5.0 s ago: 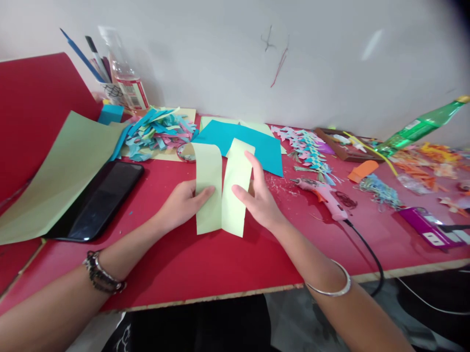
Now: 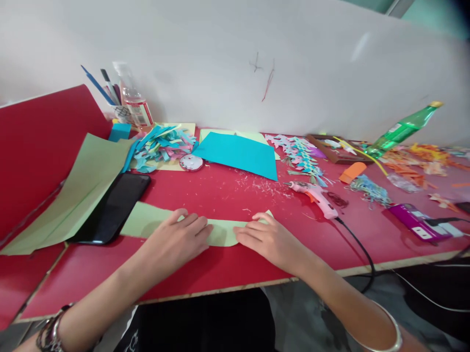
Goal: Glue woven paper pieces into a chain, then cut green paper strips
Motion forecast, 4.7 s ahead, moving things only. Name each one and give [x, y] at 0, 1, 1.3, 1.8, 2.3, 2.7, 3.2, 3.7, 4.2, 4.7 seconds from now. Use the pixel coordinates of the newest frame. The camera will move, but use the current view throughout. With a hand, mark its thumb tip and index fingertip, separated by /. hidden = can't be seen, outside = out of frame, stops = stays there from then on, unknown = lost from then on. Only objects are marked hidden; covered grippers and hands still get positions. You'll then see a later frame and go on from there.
light green paper strip: [219, 233] [222, 240] [214, 242] [208, 243] [207, 243] [204, 243] [205, 243] [204, 242] [207, 242] [210, 241]
right hand: [246, 239]/[237, 241] [237, 244]/[239, 253] [229, 240]/[235, 243] [225, 235]/[233, 239] [227, 236]/[234, 240] [227, 235]/[233, 240] [226, 235]/[232, 239] [225, 235]/[232, 239] [233, 235]/[239, 237] [263, 228]/[265, 230]

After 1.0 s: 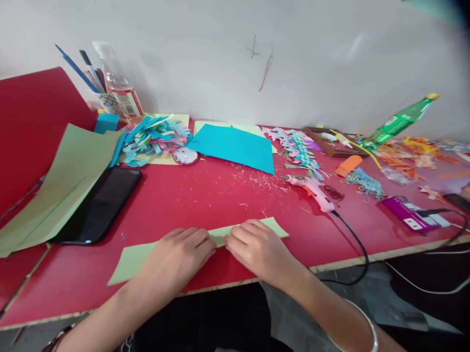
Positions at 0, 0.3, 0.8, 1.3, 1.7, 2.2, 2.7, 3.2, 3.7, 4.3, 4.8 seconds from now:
light green paper strip: [218, 237] [209, 239] [203, 239] [203, 239] [200, 240] [201, 240] [199, 239] [202, 239] [205, 238] [218, 234] [219, 235]
left hand: [206, 248]/[206, 255] [198, 242]/[192, 249] [185, 234]/[180, 243] [187, 234]/[178, 242] [158, 242]/[158, 245] unknown
right hand: [234, 240]/[235, 249] [225, 236]/[231, 239] [221, 231]/[229, 235] [223, 232]/[230, 236] [223, 231]/[230, 235] [223, 231]/[229, 235] [221, 231]/[228, 234] [230, 231]/[236, 233] [260, 223]/[262, 225] [210, 276]/[204, 234] [256, 262]/[247, 228]

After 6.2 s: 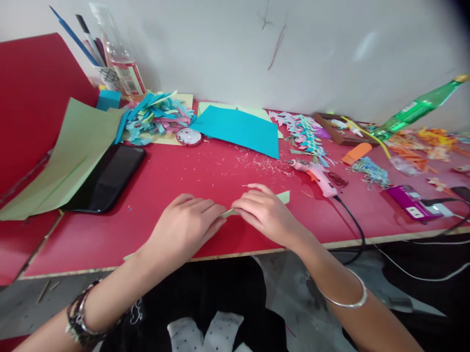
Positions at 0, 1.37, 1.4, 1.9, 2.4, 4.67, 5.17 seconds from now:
light green paper strip: [228, 213] [209, 218] [212, 218] [201, 213] [199, 220] [214, 218] [220, 224]
left hand: [221, 217]/[219, 215] [202, 211]/[196, 216] [205, 212]/[199, 217] [184, 207]/[173, 216] [153, 180]/[157, 172] [204, 221]/[205, 201] [211, 222]/[197, 236]
right hand: [238, 207]/[233, 211] [226, 214]/[229, 218] [225, 213]/[229, 218] [240, 209]/[246, 221] [247, 210]/[248, 219] [243, 216]/[244, 220] [246, 214]/[245, 224]

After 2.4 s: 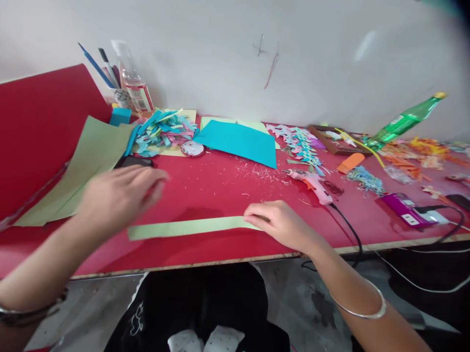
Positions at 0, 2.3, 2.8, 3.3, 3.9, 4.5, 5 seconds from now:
light green paper strip: [202, 226] [216, 224] [222, 229] [211, 221] [207, 205] [223, 217] [220, 206]
left hand: [163, 189]/[165, 182] [207, 226]/[208, 208] [214, 227]/[200, 241] [198, 224]/[196, 226] unknown
right hand: [246, 216]/[247, 225] [242, 222]/[244, 226] [245, 220]/[245, 230] [234, 216]/[233, 218] [264, 207]/[269, 219] [236, 212]/[237, 220] [285, 188]/[282, 194]

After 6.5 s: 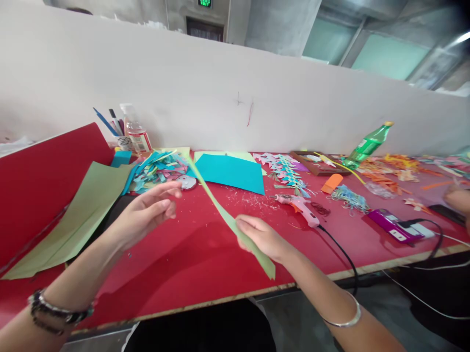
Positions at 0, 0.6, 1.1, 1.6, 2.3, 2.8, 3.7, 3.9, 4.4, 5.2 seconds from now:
light green paper strip: [226, 217] [216, 253] [221, 254] [203, 260] [199, 269] [191, 270] [186, 270] [185, 271] [185, 272] [198, 268]
left hand: [171, 199]/[180, 186] [220, 202]/[216, 214] [223, 211]/[217, 223] [211, 202]/[217, 216] [208, 199]/[211, 205] [209, 198]/[213, 210] [210, 199]/[210, 215] [210, 199]/[208, 215] [210, 200]/[209, 215] [214, 203]/[213, 219]
right hand: [235, 220]/[237, 235] [213, 189]/[218, 191] [211, 198]/[215, 204] [214, 203]/[216, 210] [209, 206]/[214, 214] [207, 204]/[216, 218] [209, 204]/[215, 219] [208, 206]/[214, 220] [210, 203]/[215, 217] [209, 201]/[215, 214]

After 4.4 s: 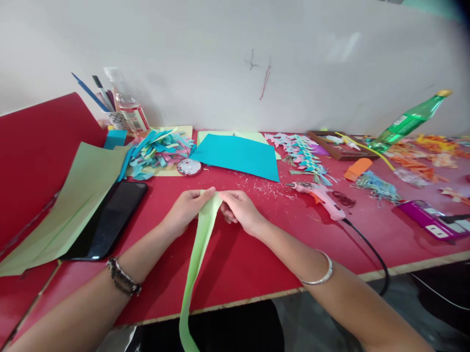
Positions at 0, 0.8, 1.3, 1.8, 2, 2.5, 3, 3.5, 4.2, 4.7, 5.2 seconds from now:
light green paper strip: [192, 273] [206, 269] [208, 264] [212, 257] [212, 250] [213, 245] [216, 231] [207, 217] [210, 212] [213, 210] [216, 207]
right hand: [218, 193]/[224, 209] [217, 191]/[224, 205] [221, 185]/[228, 203] [224, 183]/[230, 201] [218, 190]/[225, 204] [226, 183]/[230, 200] [223, 187]/[228, 203] [222, 188]/[227, 205] [221, 188]/[228, 202] [223, 185]/[228, 202] [227, 181]/[233, 199]

